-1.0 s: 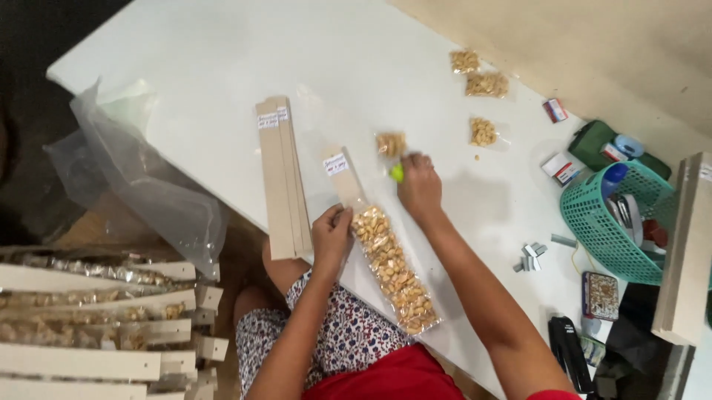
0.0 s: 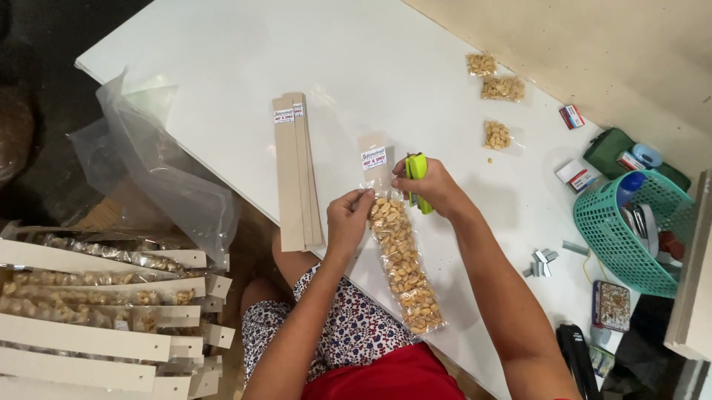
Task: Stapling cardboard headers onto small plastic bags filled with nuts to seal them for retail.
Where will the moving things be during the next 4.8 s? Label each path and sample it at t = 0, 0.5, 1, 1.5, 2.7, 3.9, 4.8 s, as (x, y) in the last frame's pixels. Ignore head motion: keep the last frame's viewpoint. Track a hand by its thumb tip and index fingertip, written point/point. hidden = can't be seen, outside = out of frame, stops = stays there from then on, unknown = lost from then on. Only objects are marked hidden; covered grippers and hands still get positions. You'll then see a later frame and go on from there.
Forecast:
lime green stapler: (418, 180) (416, 161) (520, 135) (443, 172) (426, 158) (554, 194) (554, 194)
cardboard strip with nut bags attached: (397, 239) (410, 241) (398, 250) (401, 251) (416, 253) outside hidden
small bag of nuts: (386, 209) (404, 211) (384, 216) hidden hidden hidden hidden
small bag of nuts: (497, 136) (497, 136) (495, 136) (405, 202) (410, 210) hidden hidden
left hand: (376, 192)/(378, 193) (393, 192)/(398, 191) (372, 199)/(372, 201) (369, 199)/(373, 190) (405, 196)/(407, 193) outside (289, 191)/(265, 179)
right hand: (389, 186)/(394, 174) (420, 121)/(412, 150) (505, 132)/(539, 139) (416, 179)/(415, 168) (427, 118)/(417, 149) (431, 223)/(426, 206) (483, 86)/(520, 93)

